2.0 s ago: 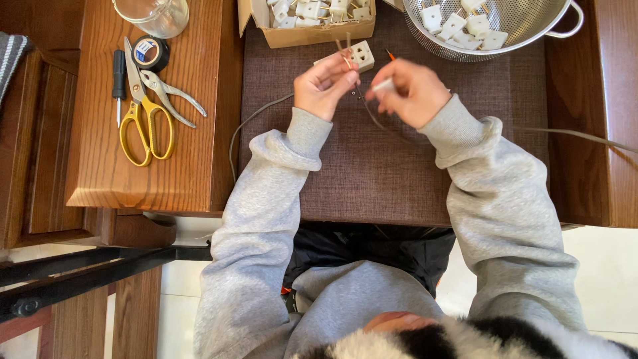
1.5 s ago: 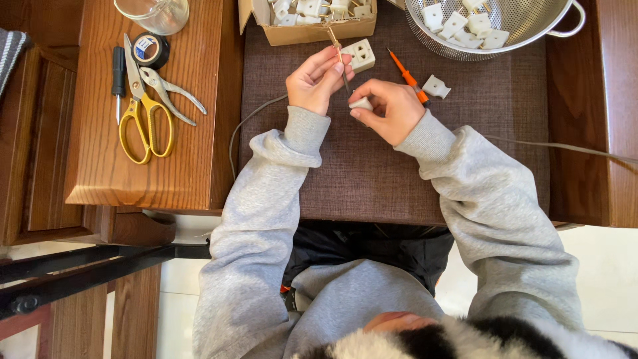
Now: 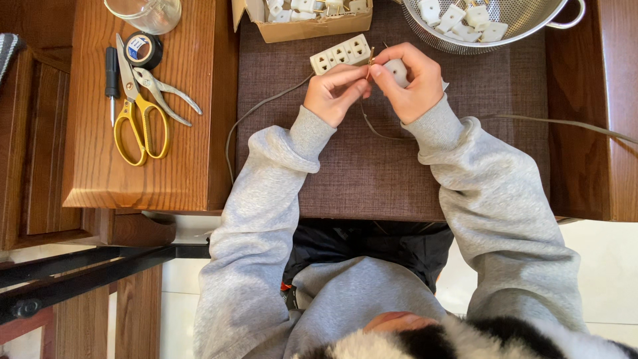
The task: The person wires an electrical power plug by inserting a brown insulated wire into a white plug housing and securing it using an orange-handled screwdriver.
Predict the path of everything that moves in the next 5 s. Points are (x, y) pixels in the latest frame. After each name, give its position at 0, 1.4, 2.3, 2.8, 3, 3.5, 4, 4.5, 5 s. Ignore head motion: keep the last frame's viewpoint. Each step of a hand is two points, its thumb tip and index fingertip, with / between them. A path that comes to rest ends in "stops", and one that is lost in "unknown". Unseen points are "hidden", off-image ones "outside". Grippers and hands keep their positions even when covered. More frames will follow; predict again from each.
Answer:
white plug housing base half: (396, 72) (401, 70) (405, 60) (375, 78) (368, 80) (366, 80) (366, 78) (364, 75) (364, 83)
left hand: (366, 83)/(372, 70) (373, 95)/(378, 88) (363, 79)/(368, 76) (360, 77)/(359, 58) (358, 78)/(360, 62) (354, 77)/(365, 64) (361, 77)/(365, 67) (362, 78)/(364, 65) (359, 72)/(361, 71)
right hand: (375, 66)/(377, 65) (375, 65)/(378, 77) (389, 49)/(379, 47) (371, 71)/(371, 53) (367, 75)/(373, 66) (368, 75)/(376, 64) (367, 76)/(378, 66) (366, 76)/(366, 58) (367, 78)/(365, 66)

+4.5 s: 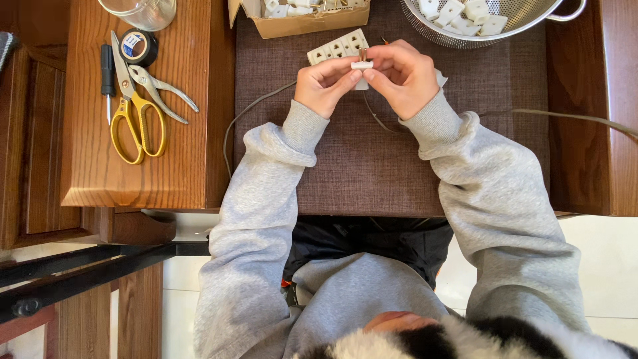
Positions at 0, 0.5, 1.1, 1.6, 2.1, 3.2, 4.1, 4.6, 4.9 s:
right hand: (364, 72)/(363, 53) (365, 73)/(362, 62) (361, 79)/(359, 56) (360, 81)/(361, 61) (364, 77)/(357, 59) (369, 66)/(371, 63) (376, 59)/(373, 58) stops

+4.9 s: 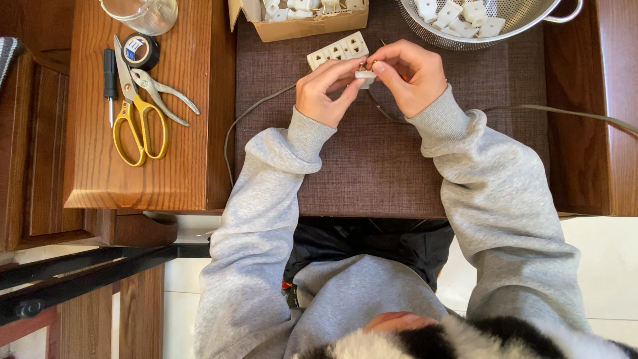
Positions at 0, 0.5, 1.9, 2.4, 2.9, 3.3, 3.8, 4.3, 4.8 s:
brown insulated wire with brass prongs: (384, 113) (383, 115) (383, 106) (383, 107) (376, 98) (478, 107) (477, 105) (385, 106) (385, 109)
right hand: (375, 62)/(371, 62) (373, 64)/(373, 62) (367, 73)/(365, 54) (366, 75)/(366, 61) (368, 75)/(365, 67) (368, 75)/(366, 68) (368, 75)/(372, 65) (379, 63)/(370, 67) (376, 66)/(376, 70)

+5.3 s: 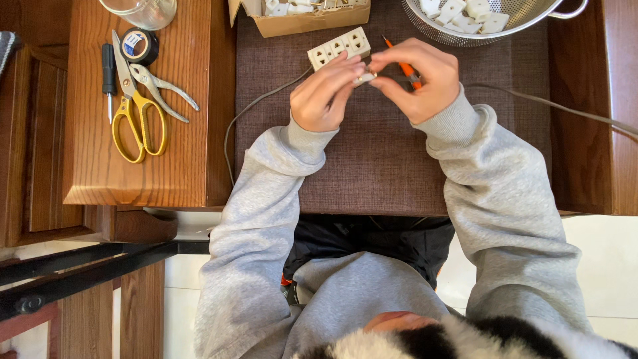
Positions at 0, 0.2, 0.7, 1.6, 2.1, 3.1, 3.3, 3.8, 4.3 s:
white plug housing base half: (365, 78) (364, 80) (366, 96) (367, 98) (367, 81) (368, 70) (366, 70) (339, 54) (341, 53)
brown insulated wire with brass prongs: (483, 86) (482, 79) (417, 50) (417, 53) (478, 101) (384, 111) (382, 109) (355, 79) (350, 84)
left hand: (356, 77)/(359, 68) (361, 89)/(363, 82) (361, 115)/(371, 118) (364, 108)/(374, 121) (362, 80)/(365, 73) (371, 78)/(363, 49) (369, 78)/(361, 56) (343, 59)/(336, 42) (344, 59)/(335, 40)
right hand: (367, 78)/(371, 63) (371, 82)/(373, 82) (383, 109)/(374, 112) (380, 110)/(377, 111) (364, 82)/(381, 76) (373, 68)/(377, 65) (371, 70)/(374, 67) (358, 86)/(360, 80) (350, 94)/(355, 92)

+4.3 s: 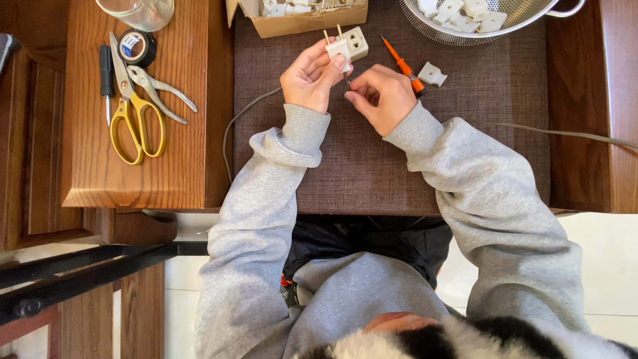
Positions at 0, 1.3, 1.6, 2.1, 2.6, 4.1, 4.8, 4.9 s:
white plug housing base half: (339, 53) (334, 49) (337, 51) (351, 61) (363, 71) (360, 64) stops
white plug housing cover half: (432, 75) (432, 75) (428, 73) (397, 50) (374, 57) (366, 50) stops
brown insulated wire with brass prongs: (348, 84) (346, 79) (373, 107) (395, 109) (381, 108) (378, 109) (375, 112) (375, 113)
left hand: (341, 58)/(333, 39) (338, 57)/(327, 35) (338, 57)/(328, 35) (351, 69)/(345, 46) (361, 78)/(357, 53) (359, 73)/(351, 48) (358, 71)/(352, 56) (358, 73)/(352, 58)
right hand: (348, 93)/(353, 92) (344, 98)/(350, 90) (429, 83)/(424, 66) (398, 62)/(398, 42) (377, 65)/(375, 50) (372, 65)/(374, 50) (371, 68)/(374, 55) (371, 68)/(373, 55)

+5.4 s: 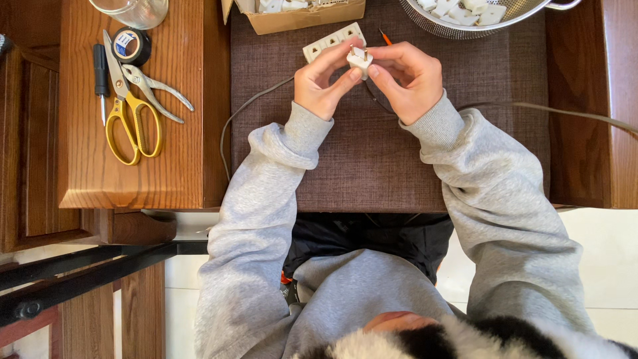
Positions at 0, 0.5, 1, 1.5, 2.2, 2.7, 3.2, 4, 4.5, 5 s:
white plug housing base half: (359, 63) (367, 71) (367, 84) (372, 67) (370, 69) (377, 64) (376, 66) (368, 81) stops
white plug housing cover half: (360, 53) (366, 63) (367, 76) (375, 60) (365, 64) (370, 61) (371, 62) (368, 74) (366, 81) (369, 77)
brown insulated wire with brass prongs: (380, 104) (473, 95) (473, 86) (475, 103) (477, 108) (475, 105) (386, 106) (480, 90) (482, 81) (483, 92)
left hand: (360, 71)/(357, 41) (364, 78)/(359, 59) (354, 86)/(362, 68) (360, 72)/(360, 56) (361, 78)/(365, 50) (367, 78)/(365, 53) (368, 79)/(370, 58) (365, 81)/(359, 74) (361, 86)/(360, 78) (362, 85)/(365, 72)
right hand: (369, 69)/(368, 54) (371, 71)/(371, 55) (371, 82)/(375, 69) (363, 75)/(379, 58) (359, 81)/(379, 52) (367, 70)/(375, 49) (370, 75)/(379, 58) (363, 81)/(369, 68) (364, 92)/(371, 70) (366, 89)/(376, 74)

